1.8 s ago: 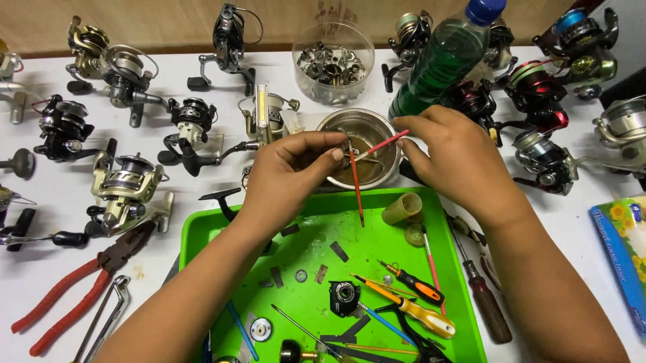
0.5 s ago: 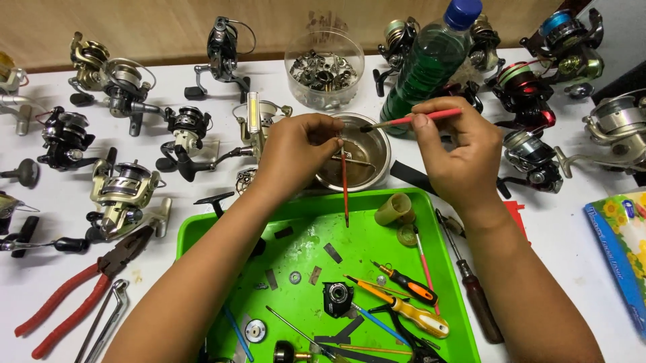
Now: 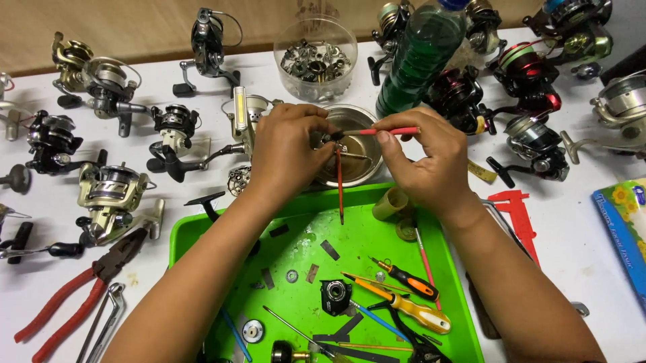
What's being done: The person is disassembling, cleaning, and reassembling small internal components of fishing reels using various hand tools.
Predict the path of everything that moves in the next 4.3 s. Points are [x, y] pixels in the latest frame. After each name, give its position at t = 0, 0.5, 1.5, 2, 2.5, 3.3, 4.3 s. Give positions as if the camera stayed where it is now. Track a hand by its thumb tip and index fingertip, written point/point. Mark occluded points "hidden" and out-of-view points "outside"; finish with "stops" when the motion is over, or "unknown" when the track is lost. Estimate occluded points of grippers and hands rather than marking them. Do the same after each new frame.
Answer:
small brush with pinkish-red handle: [376, 132] [373, 143] [389, 134] [393, 134] [382, 131] hidden hidden
left hand: [331, 146]/[331, 134] [330, 149]/[331, 136] [330, 134]/[332, 130] [333, 131]/[338, 121] [332, 135]/[339, 116] [341, 133]/[337, 103] [337, 124]/[340, 122]
right hand: [380, 128]/[375, 126] [377, 140]/[368, 139] [396, 131]/[390, 130] [398, 131]/[394, 129] [390, 131]/[385, 128] [346, 137]/[344, 125] [339, 121]/[342, 119]

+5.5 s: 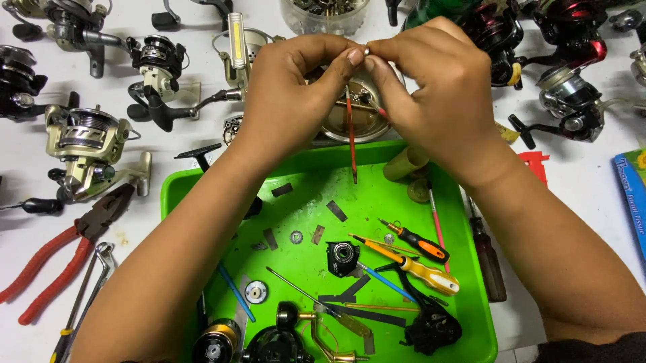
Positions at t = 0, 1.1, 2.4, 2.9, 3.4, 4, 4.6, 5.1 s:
left hand: [359, 54]/[365, 60] [362, 54]/[369, 55] [362, 53]/[368, 48] [360, 49]/[369, 46] [359, 48]/[367, 42] stops

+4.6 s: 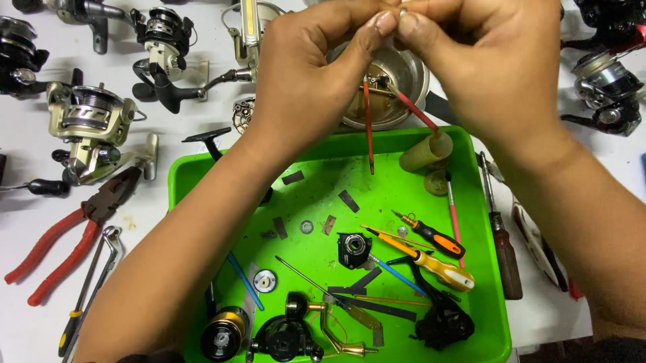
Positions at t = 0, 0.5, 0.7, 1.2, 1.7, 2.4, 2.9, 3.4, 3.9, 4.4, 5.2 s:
tiny metal ball bearing: [401, 12] [402, 19] [406, 10] [398, 30] [401, 41] outside [383, 5] [389, 8] [385, 14] [385, 8] [377, 6]
left hand: [388, 20]/[398, 10] [391, 22]/[402, 12] [394, 21]/[406, 11] [395, 30]/[400, 41] [394, 41]/[397, 51] [375, 8]/[377, 3] [377, 11]/[381, 11] [381, 17]/[388, 13] [378, 15]/[388, 12] [376, 9]/[389, 9] [364, 4]/[383, 9]
right hand: [393, 16]/[398, 23] [393, 18]/[402, 27] [401, 16]/[406, 17] [395, 38]/[402, 23] [401, 49]/[411, 34] outside [380, 10]/outside [389, 17]/[396, 11] [378, 22]/[389, 21] [382, 15]/[396, 23] [374, 6]/[392, 17]

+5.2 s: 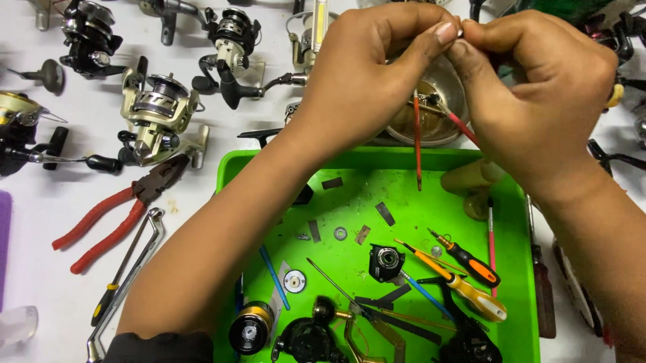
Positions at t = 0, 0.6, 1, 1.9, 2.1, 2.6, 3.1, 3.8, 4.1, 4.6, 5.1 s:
tiny metal ball bearing: [460, 31] [464, 23] [465, 26] [462, 12] [462, 9] [475, 57] [484, 71] [559, 194] [471, 222] [413, 215] [410, 212]
left hand: [456, 30]/[469, 35] [453, 25]/[469, 37] [456, 26]/[472, 37] [438, 16]/[437, 39] [454, 8]/[452, 31] [473, 56]/[470, 64] [483, 66]/[478, 75] [455, 76]/[461, 70] [454, 78]/[460, 71] [451, 83]/[462, 78] [453, 84]/[464, 78]
right hand: [453, 31]/[470, 43] [453, 25]/[474, 35] [457, 27]/[465, 36] [456, 13]/[486, 39] [459, 4]/[472, 17] [477, 61]/[478, 40] [487, 73]/[493, 59] [559, 188]/[578, 190] [477, 227]/[477, 221] [450, 237]/[448, 224] [417, 218]/[413, 204]

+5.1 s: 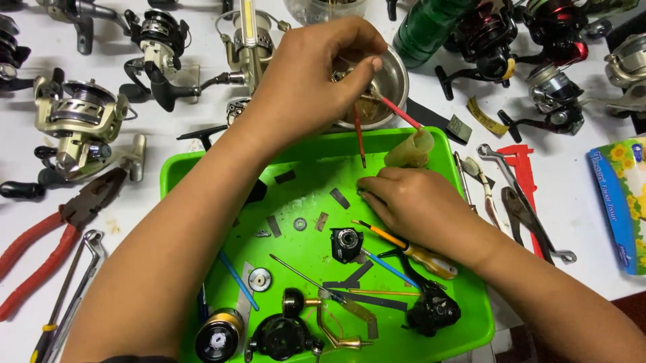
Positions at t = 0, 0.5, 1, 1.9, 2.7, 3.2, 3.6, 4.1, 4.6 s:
tiny metal ball bearing: [360, 192] [358, 196] [471, 165] [377, 178] [363, 191] [446, 155] [369, 186] [372, 187] [405, 50]
left hand: [374, 61]/[383, 55] [370, 63]/[378, 55] [373, 63]/[380, 54] [371, 63]/[379, 56] [369, 69]/[376, 57] [371, 67]/[377, 58] [371, 68]/[376, 55] [385, 58]/[386, 30] [398, 43]/[410, 28]
right hand: [368, 196]/[363, 184] [361, 200]/[368, 198] [454, 168]/[455, 159] [384, 184]/[383, 172] [371, 199]/[367, 185] [429, 166]/[435, 155] [383, 185]/[381, 168] [377, 189]/[382, 187] [407, 60]/[412, 49]

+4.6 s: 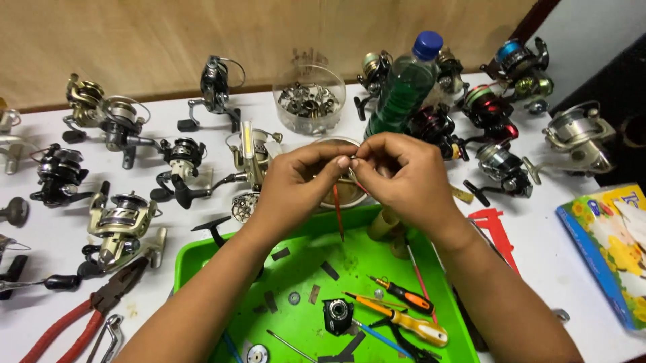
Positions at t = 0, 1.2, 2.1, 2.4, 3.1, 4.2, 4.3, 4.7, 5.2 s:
left hand: [345, 156]/[353, 146] [344, 159]/[347, 157] [344, 155]/[351, 154] [344, 155]/[351, 153] [345, 156]/[353, 155] [345, 160]/[354, 163] stops

